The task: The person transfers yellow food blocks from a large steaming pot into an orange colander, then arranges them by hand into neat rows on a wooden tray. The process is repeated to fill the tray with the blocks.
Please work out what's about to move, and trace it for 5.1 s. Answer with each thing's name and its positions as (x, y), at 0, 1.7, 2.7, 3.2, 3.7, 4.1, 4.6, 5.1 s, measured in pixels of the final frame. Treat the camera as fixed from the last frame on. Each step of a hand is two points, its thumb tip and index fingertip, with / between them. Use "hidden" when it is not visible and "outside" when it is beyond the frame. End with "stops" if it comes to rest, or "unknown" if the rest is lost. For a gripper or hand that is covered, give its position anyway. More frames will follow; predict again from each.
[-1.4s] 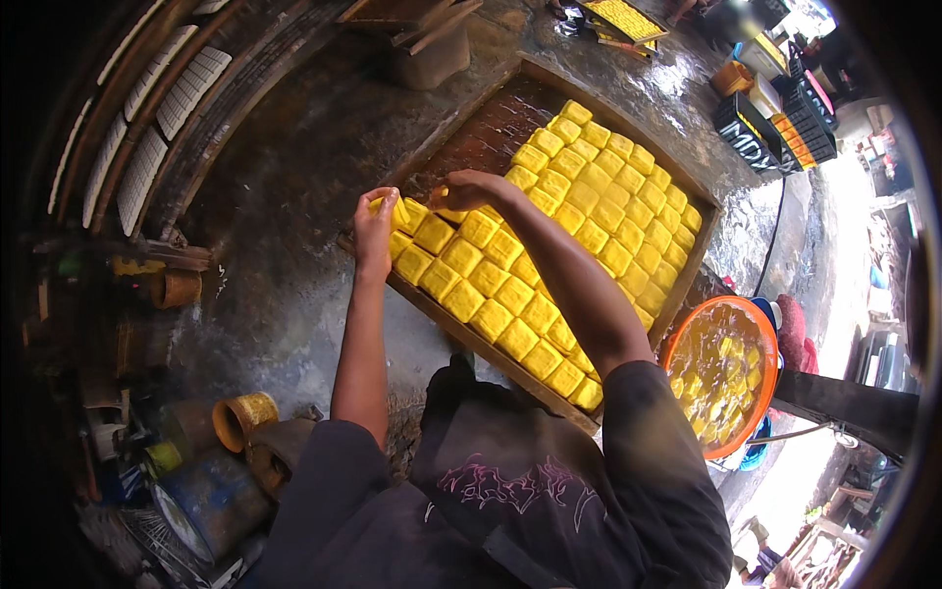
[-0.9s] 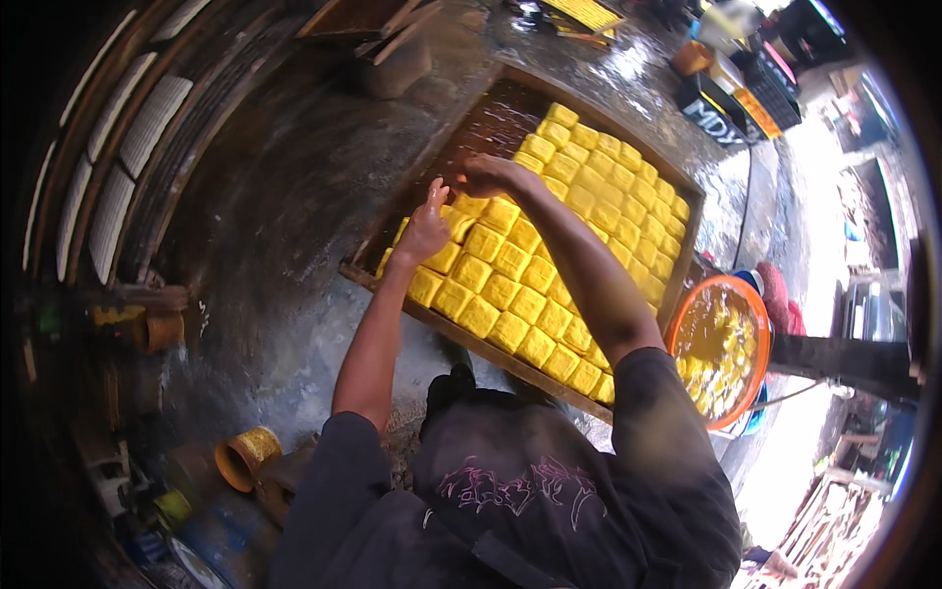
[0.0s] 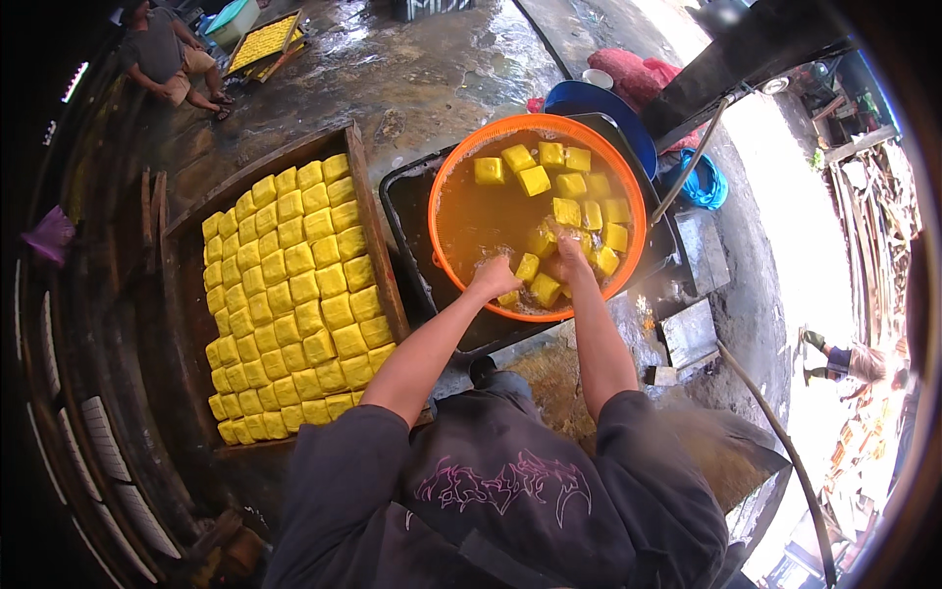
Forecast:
yellow tofu block: hidden hidden (262, 305) (188, 304) hidden hidden hidden hidden
yellow tofu block: hidden hidden hidden hidden hidden hidden (416, 192) (186, 379)
yellow tofu block: hidden hidden hidden hidden hidden (513, 234) (484, 226) (196, 337)
left hand: (518, 282)/(505, 267) (243, 370)/(222, 355) (228, 344)/(233, 328) (183, 335)/(175, 323) (227, 309)/(201, 295) (474, 207)/(458, 187) (400, 194)/(412, 172) (171, 369)/(170, 362)
right hand: (553, 220)/(539, 225) (335, 261)/(332, 255) (265, 305)/(263, 286) (163, 299)/(173, 300) (220, 285)/(210, 278) (502, 236)/(522, 217) (481, 215)/(473, 210) (192, 359)/(190, 343)

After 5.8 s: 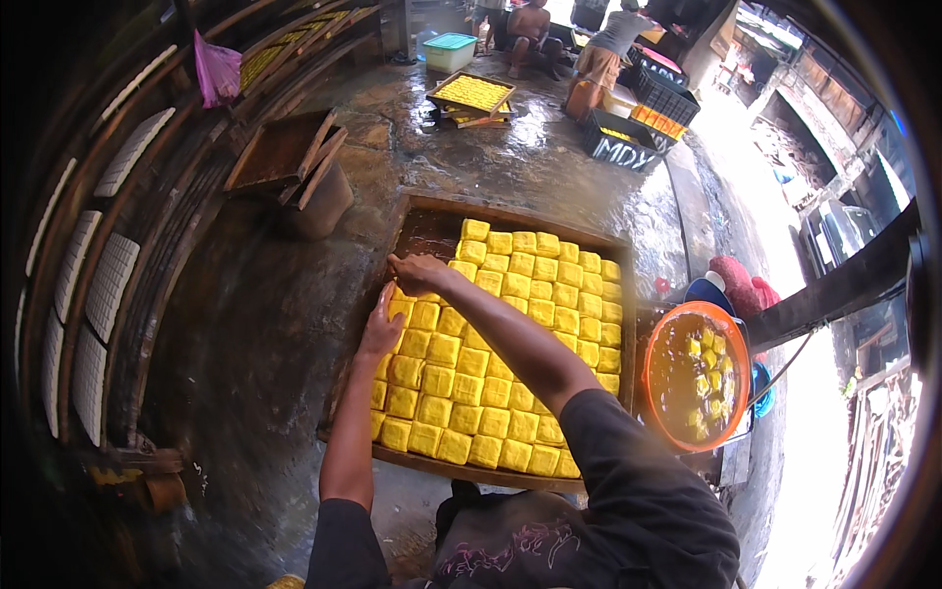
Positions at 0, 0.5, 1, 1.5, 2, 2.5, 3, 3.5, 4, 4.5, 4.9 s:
yellow tofu block: hidden hidden (692, 358) (574, 302) hidden hidden hidden hidden hidden hidden hidden
yellow tofu block: hidden hidden (690, 390) (596, 307) (446, 221) hidden hidden hidden hidden hidden hidden
yellow tofu block: hidden hidden hidden hidden hidden hidden (689, 399) (683, 386) (369, 315) (403, 256) hidden
yellow tofu block: hidden hidden hidden hidden hidden hidden hidden (693, 380) (409, 246) (425, 232) (429, 244)
left hand: (399, 313)/(391, 283) (427, 330)/(413, 307) (693, 343)/(691, 343) (556, 292)/(562, 277) (415, 238)/(409, 222) (461, 278)/(442, 250) (661, 361)/(659, 342) (690, 382)/(685, 380) (347, 291)/(369, 286) (431, 270)/(420, 248) (430, 269)/(422, 241)
right hand: (400, 280)/(397, 265) (668, 357)/(664, 349) (693, 382)/(689, 379) (601, 303)/(586, 293) (432, 205)/(428, 213) (475, 244)/(471, 233) (701, 390)/(717, 380) (704, 368)/(697, 364) (400, 259)/(406, 240) (412, 218)/(412, 220) (428, 235)/(410, 226)

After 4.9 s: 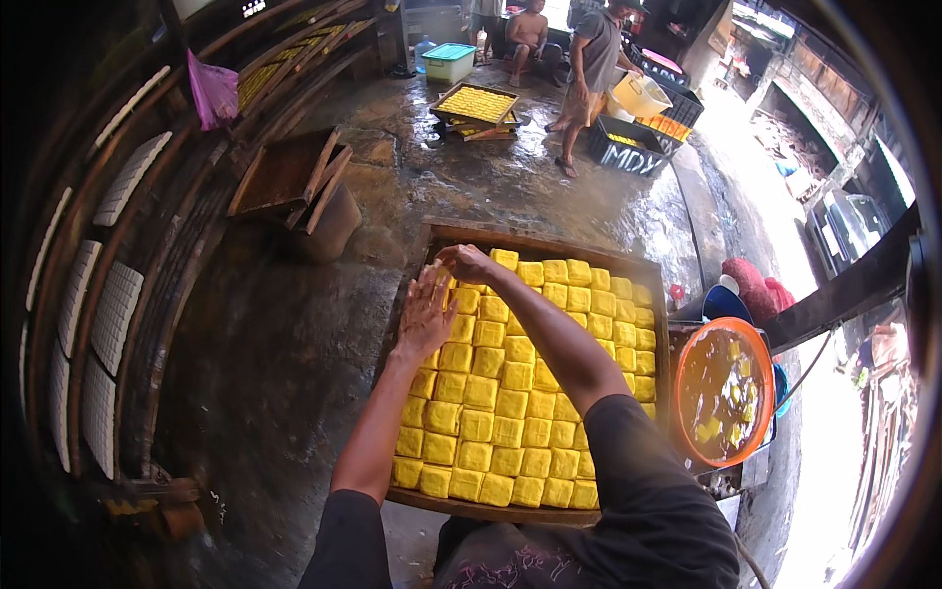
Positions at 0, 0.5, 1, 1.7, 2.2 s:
yellow tofu block: hidden (736, 374) (723, 358) (470, 256) (470, 256)
left hand: (459, 305)/(448, 275) (389, 326)/(369, 303) (394, 347)/(364, 329) (409, 362)/(379, 337) (390, 358)/(364, 336)
right hand: (452, 266)/(432, 257) (736, 372)/(737, 368) (733, 351)/(724, 342) (531, 264)/(525, 242) (751, 419)/(753, 408)

